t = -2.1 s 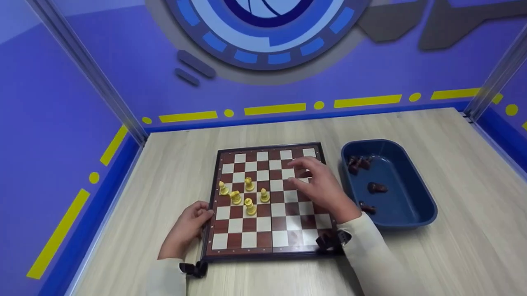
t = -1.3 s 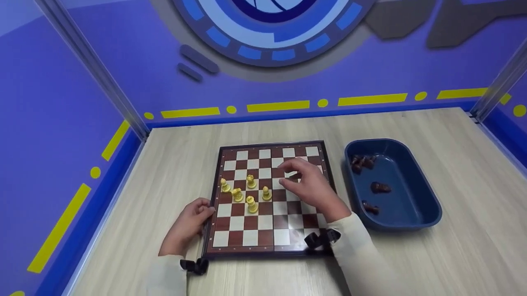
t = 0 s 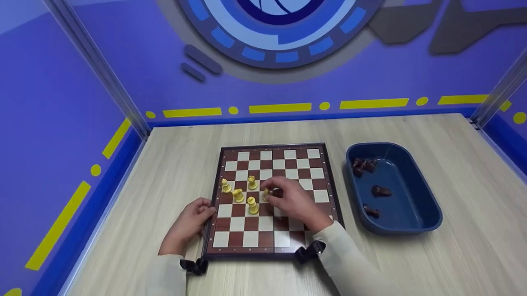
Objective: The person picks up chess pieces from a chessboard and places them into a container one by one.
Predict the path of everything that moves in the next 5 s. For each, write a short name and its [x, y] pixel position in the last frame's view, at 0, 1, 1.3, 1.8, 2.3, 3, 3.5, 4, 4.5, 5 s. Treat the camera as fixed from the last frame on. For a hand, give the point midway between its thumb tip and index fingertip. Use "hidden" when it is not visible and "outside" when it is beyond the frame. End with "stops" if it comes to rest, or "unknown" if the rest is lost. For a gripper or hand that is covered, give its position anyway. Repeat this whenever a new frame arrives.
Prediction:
cream chess bishop: [267, 196] [267, 196] [268, 196] [267, 194] [270, 190] [279, 188] [286, 186] [293, 183] [301, 179] [309, 175]
right hand: [266, 195] [268, 195] [268, 195] [268, 193] [270, 189] [279, 186] [285, 183] [292, 180] [301, 176] [312, 172]

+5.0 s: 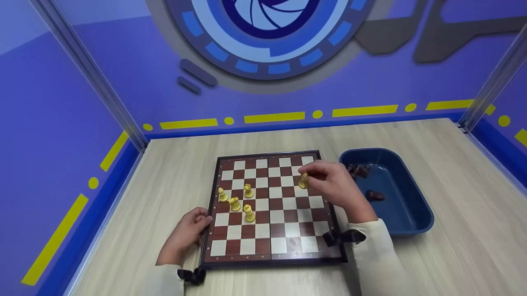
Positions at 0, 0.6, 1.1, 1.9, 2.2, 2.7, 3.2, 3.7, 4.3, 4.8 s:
cream chess bishop: [303, 181] [312, 178] [319, 175] [332, 172] [335, 170] [340, 169] [347, 170] [354, 171] [353, 175] [365, 175]
right hand: [305, 178] [313, 175] [321, 173] [336, 168] [338, 167] [344, 166] [350, 165] [356, 165] stops

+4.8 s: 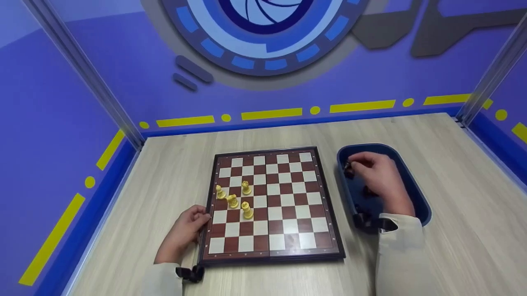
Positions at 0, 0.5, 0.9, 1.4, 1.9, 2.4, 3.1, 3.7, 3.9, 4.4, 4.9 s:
cream chess bishop: [363, 171] [375, 171] [385, 171] stops
right hand: [353, 164] [350, 164] [342, 165] [331, 166] [321, 169] [311, 172] [298, 180] [289, 186] [286, 188] [279, 192] [272, 196]

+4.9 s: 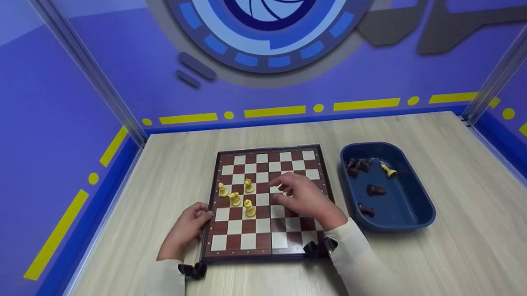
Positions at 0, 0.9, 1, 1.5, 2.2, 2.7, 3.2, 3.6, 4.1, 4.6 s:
right hand: [275, 194] [263, 201] [262, 202] [257, 205] [251, 209] [249, 209] [250, 211] [250, 211] [250, 209] [252, 205]

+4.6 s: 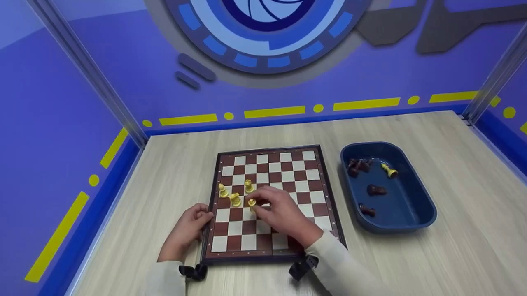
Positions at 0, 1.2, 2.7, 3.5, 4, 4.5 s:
tall cream chess king: [253, 206] [268, 195] [293, 181] [308, 172] [316, 169] [325, 166]
right hand: [252, 206] [267, 195] [294, 178] [311, 170] [319, 166] [329, 162]

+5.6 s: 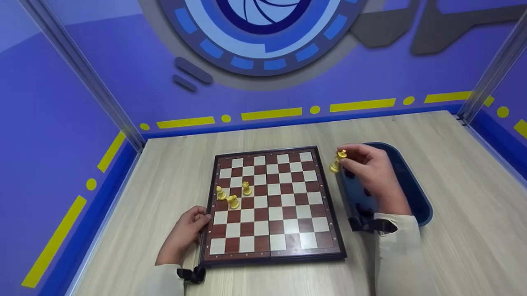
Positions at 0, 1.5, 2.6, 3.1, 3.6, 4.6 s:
tall cream chess king: [338, 161] [351, 161] [354, 164] [355, 167] [358, 178] [358, 178]
right hand: [341, 158] [354, 156] [357, 160] [358, 163] [358, 160] [350, 161]

